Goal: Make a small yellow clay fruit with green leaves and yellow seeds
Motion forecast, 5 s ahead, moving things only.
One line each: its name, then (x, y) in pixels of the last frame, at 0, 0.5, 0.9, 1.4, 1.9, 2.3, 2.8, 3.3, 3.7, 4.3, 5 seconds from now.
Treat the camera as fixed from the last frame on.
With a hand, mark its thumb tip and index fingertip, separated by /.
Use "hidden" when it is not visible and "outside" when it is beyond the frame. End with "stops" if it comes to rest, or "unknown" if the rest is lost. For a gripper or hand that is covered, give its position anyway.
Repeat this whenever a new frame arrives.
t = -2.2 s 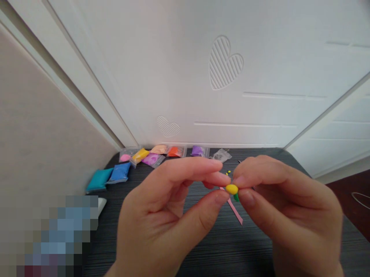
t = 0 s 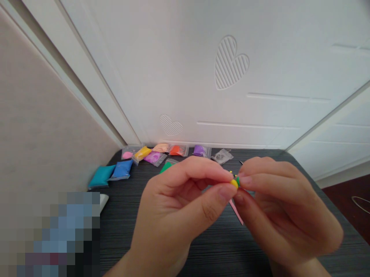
yellow clay fruit with green leaves: (235, 183) (238, 184) (237, 188) (237, 188) (243, 174) (246, 166) (222, 193) (209, 205) stops
left hand: (223, 190)/(230, 180) (225, 192)/(240, 181) (223, 194)/(242, 187) (225, 197)/(244, 184) (225, 192)/(237, 177) (215, 165)/(218, 160) (210, 204)/(213, 202) (198, 192)/(197, 186) (197, 190)/(199, 185) (199, 196)/(195, 198) (211, 214)/(211, 216)

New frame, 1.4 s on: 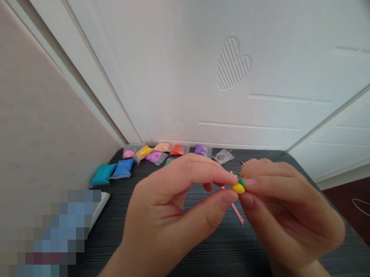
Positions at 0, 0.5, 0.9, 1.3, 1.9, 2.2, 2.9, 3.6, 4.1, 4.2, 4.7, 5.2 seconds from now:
yellow clay fruit with green leaves: (239, 187) (245, 174) (248, 166) (223, 193) (209, 204) stops
left hand: (228, 196)/(246, 184) (227, 191)/(240, 176) (217, 164)/(219, 160) (210, 204)/(214, 202) (198, 192)/(198, 186) (197, 190)/(199, 184) (200, 196)/(196, 197) (211, 213)/(211, 216) (211, 211)/(214, 195) (211, 211)/(213, 194) (211, 217)/(213, 200) (208, 203)/(211, 202)

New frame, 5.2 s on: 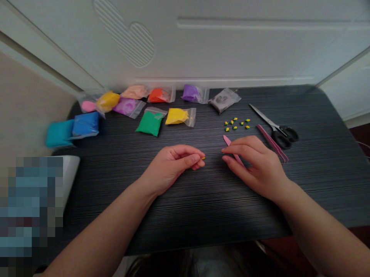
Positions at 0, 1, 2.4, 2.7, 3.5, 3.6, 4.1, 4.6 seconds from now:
small green clay bit: hidden hidden (237, 160) (241, 163) (246, 160) (245, 162) (246, 167) (249, 173)
left hand: (201, 158)/(204, 157) (207, 164)/(210, 142) (175, 136)/(179, 133) stops
right hand: (228, 161)/(223, 154) (218, 171)/(209, 165) (235, 164)/(233, 160) (238, 165)/(239, 164) (245, 155)/(242, 165) (244, 158)/(241, 164) (243, 170)/(244, 156) (245, 184)/(249, 163)

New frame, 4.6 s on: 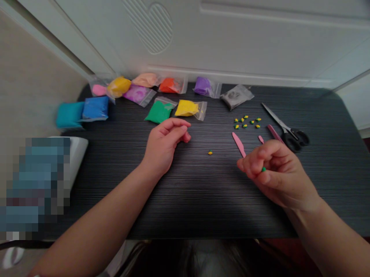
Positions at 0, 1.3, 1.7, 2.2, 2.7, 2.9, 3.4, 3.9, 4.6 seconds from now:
small green clay bit: (264, 169) hidden (276, 161) (278, 166) (281, 165) (283, 165) (274, 165) (266, 165) (270, 163)
right hand: (259, 180)/(266, 160) (275, 170)/(273, 169) (278, 159)/(272, 170) (281, 169)/(277, 169) (276, 165)/(275, 167) (292, 161)/(284, 171) (270, 168)/(269, 164) (266, 171)/(269, 162) (272, 164)/(270, 163)

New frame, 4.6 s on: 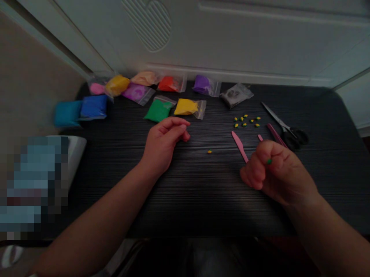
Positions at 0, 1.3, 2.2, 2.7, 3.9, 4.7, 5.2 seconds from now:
small green clay bit: (269, 162) (262, 168) (274, 165) hidden (276, 159) (274, 163) (278, 163)
right hand: (272, 162)/(269, 161) (260, 176)/(261, 162) (274, 171)/(272, 169) (266, 161)/(263, 160) (279, 157)/(275, 168) (277, 163)/(272, 163) (285, 155)/(276, 168)

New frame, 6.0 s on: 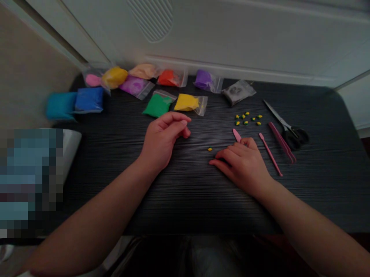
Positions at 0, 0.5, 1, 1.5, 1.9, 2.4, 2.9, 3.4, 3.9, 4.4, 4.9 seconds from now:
small green clay bit: (229, 162) (215, 160) hidden hidden hidden hidden hidden (215, 156) (213, 158) stops
right hand: (214, 163)/(219, 160) (221, 168)/(218, 159) (219, 175)/(214, 168) (220, 171)/(213, 163) (221, 172)/(213, 164) (221, 172)/(213, 164) (220, 173)/(211, 165) (224, 164)/(215, 155) (222, 167)/(216, 161) (220, 170)/(212, 163) (222, 167)/(214, 160)

